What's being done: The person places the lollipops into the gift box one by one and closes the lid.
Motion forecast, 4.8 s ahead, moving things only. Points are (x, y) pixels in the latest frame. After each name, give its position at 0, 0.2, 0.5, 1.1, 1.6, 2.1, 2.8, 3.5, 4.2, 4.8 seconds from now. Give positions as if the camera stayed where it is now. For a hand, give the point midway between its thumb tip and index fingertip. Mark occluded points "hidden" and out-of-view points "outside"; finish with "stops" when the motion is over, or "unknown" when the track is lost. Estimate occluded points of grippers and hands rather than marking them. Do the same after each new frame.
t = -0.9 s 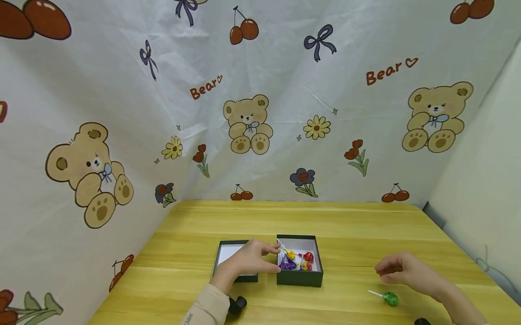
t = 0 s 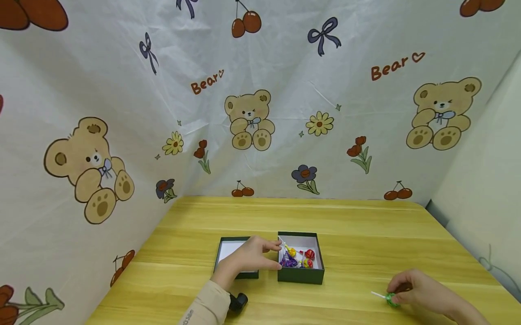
green lollipop: (391, 299) (392, 299) (391, 301) (386, 293) (366, 277) (344, 258) (321, 243) (307, 242) (300, 248) (300, 248)
right hand: (396, 299) (397, 299) (397, 301) (394, 295) (371, 278) (348, 258) (325, 242) (311, 242) (310, 244) (315, 237)

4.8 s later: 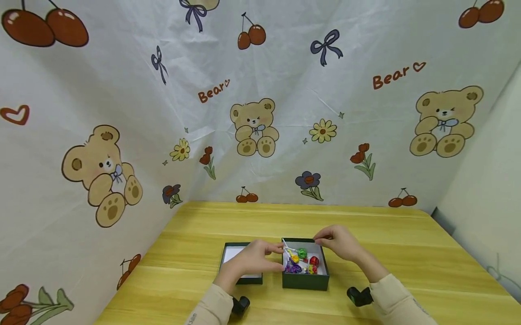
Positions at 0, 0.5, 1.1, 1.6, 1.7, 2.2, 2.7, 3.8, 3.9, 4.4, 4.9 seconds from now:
dark green gift box lid: (241, 262) (241, 262) (241, 262) (242, 264) (242, 263) (243, 264) (241, 265) (264, 223) (268, 221) (274, 213) (287, 211)
left hand: (288, 260) (260, 241) (236, 256) (232, 265) (231, 267) (228, 272) (226, 274) (244, 220) (246, 216) (255, 208) (268, 216)
right hand: (318, 243) (354, 238) (299, 241) (258, 258) (256, 260) (260, 271) (261, 277) (293, 217) (297, 214) (305, 206) (315, 218)

